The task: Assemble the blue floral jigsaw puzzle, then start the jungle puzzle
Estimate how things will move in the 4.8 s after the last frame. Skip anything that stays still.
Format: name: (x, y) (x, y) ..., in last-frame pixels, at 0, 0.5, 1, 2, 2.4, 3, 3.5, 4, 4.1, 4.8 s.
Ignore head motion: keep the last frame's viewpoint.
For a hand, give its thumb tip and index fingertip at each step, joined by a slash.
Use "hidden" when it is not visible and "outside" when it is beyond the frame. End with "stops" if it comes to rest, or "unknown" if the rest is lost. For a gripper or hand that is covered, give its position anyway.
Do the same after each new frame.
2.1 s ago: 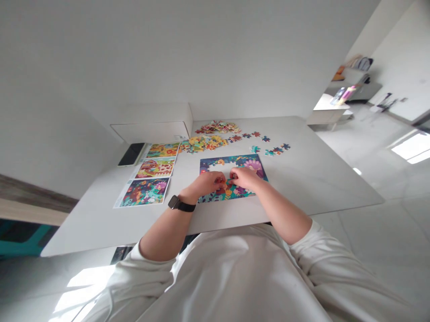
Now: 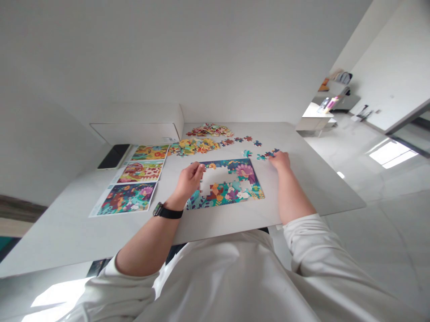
dark blue and orange puzzle piece: (269, 155) (275, 144) (225, 151) (214, 172) (214, 173) (214, 178) stops
left hand: (204, 165)/(203, 174) (204, 165)/(199, 176) (202, 165)/(201, 171) (209, 176)/(210, 169) (208, 178)/(210, 171) (208, 182)/(211, 176) (210, 183)/(211, 178) (208, 183)/(210, 176) (208, 183)/(211, 177) (204, 184)/(215, 186)
right hand: (270, 157)/(273, 155) (274, 147)/(273, 145) (228, 152)/(230, 155) (218, 175)/(216, 170) (219, 176)/(217, 171) (219, 179)/(217, 176) (219, 179)/(217, 176) (219, 180)/(218, 175) stops

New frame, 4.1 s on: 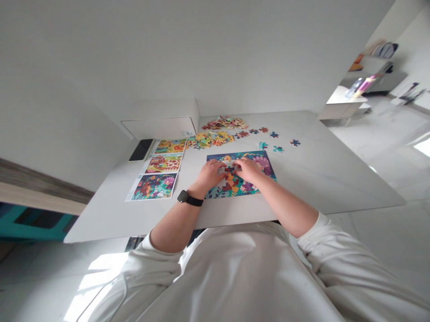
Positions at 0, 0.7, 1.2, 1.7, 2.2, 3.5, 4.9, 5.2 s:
purple patterned puzzle piece: (238, 135) (238, 135) (238, 135) (238, 135) (238, 135) (242, 136) (235, 160) (233, 159)
left hand: (224, 174)/(226, 168) (220, 175)/(230, 177) (222, 160)/(222, 162) (219, 154)/(219, 157) (211, 152)/(213, 154) (209, 153)/(210, 154) (230, 160)/(226, 166) (230, 161)/(223, 167)
right hand: (234, 172)/(233, 166) (233, 175)/(230, 166) (253, 138)/(251, 137) (244, 137)/(243, 131) (253, 137)/(251, 136) (242, 136)/(244, 135) (234, 156)/(237, 159) (233, 158)/(235, 160)

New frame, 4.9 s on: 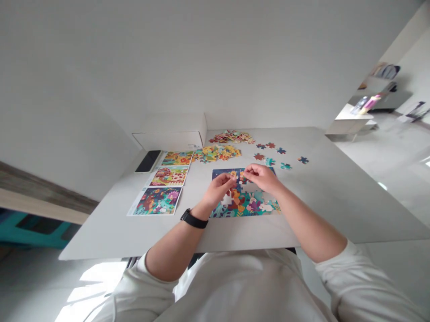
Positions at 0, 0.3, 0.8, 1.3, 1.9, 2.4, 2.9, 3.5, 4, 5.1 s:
left hand: (238, 178)/(233, 183) (238, 178)/(230, 184) (236, 177)/(232, 185) (235, 177)/(229, 181) (237, 183)/(228, 173) (236, 185)/(235, 176) (240, 177)/(242, 169) (240, 182)/(243, 179) stops
right hand: (242, 173)/(244, 176) (241, 175)/(243, 176) (241, 177)/(245, 183) (242, 179)/(242, 172) (242, 183)/(238, 179) (241, 184)/(239, 180) (247, 177)/(244, 173) (248, 181)/(245, 180) stops

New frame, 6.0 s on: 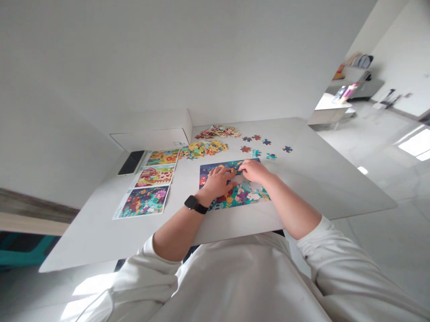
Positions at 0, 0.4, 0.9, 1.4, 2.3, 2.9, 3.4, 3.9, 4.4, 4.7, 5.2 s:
reddish-brown puzzle piece: (246, 149) (246, 149) (246, 149) (244, 148) (233, 150) (222, 169) (220, 172) (219, 175) stops
left hand: (236, 183)/(237, 174) (236, 183)/(238, 175) (208, 156)/(212, 161) (197, 153)/(204, 158) (201, 153)/(203, 156) (203, 161)/(203, 167) (210, 164)/(206, 170) (211, 164)/(206, 171) (220, 173)/(216, 177) stops
right hand: (243, 171)/(237, 173) (242, 174)/(238, 176) (249, 149)/(249, 146) (245, 152)/(248, 151) (235, 151)/(236, 149) (225, 170)/(227, 169) (224, 172)/(226, 170) (222, 174)/(224, 173) (222, 175)/(224, 172) (222, 174)/(224, 171) (223, 170)/(225, 171)

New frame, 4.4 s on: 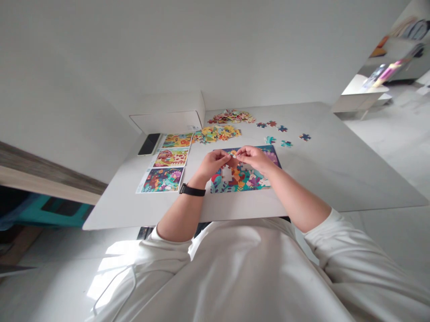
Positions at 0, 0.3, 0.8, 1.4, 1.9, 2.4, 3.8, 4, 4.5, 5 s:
reddish-brown puzzle piece: (232, 162) (232, 162) (232, 160) (232, 167) (233, 167) (238, 159) (233, 174) (233, 171) (229, 170) (227, 175)
left hand: (233, 156)/(228, 160) (232, 156)/(227, 160) (231, 153)/(225, 160) (229, 157)/(225, 162) (225, 154)/(222, 159) (213, 143)/(215, 148) (230, 172)/(228, 173) (228, 170)/(227, 171) (227, 167)/(224, 169) (224, 173)/(220, 175)
right hand: (235, 158)/(237, 156) (235, 157)/(237, 155) (237, 154)/(237, 155) (233, 162)/(235, 162) (235, 160)/(235, 161) (241, 154)/(239, 155) (230, 166)/(230, 164) (232, 163)/(231, 161) (232, 167)/(230, 164) (229, 173)/(227, 170)

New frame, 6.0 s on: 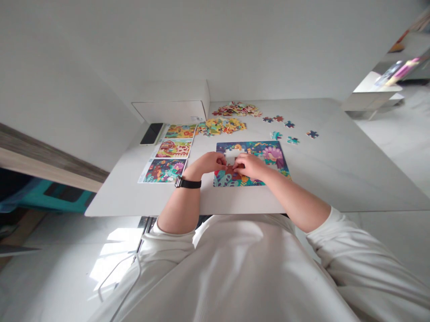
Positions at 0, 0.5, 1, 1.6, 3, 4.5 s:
dark multicolored puzzle piece: (268, 119) (268, 119) (268, 119) (268, 119) (266, 117) (238, 144)
left hand: (225, 169)/(223, 167) (225, 169)/(224, 167) (225, 169)/(223, 167) (228, 173)/(223, 167) (227, 137)/(226, 145) (235, 144)/(229, 146)
right hand: (235, 171)/(234, 170) (237, 171)/(236, 171) (240, 171)/(236, 172) (243, 171)/(235, 174) (269, 121)/(266, 117) (241, 148)/(246, 147)

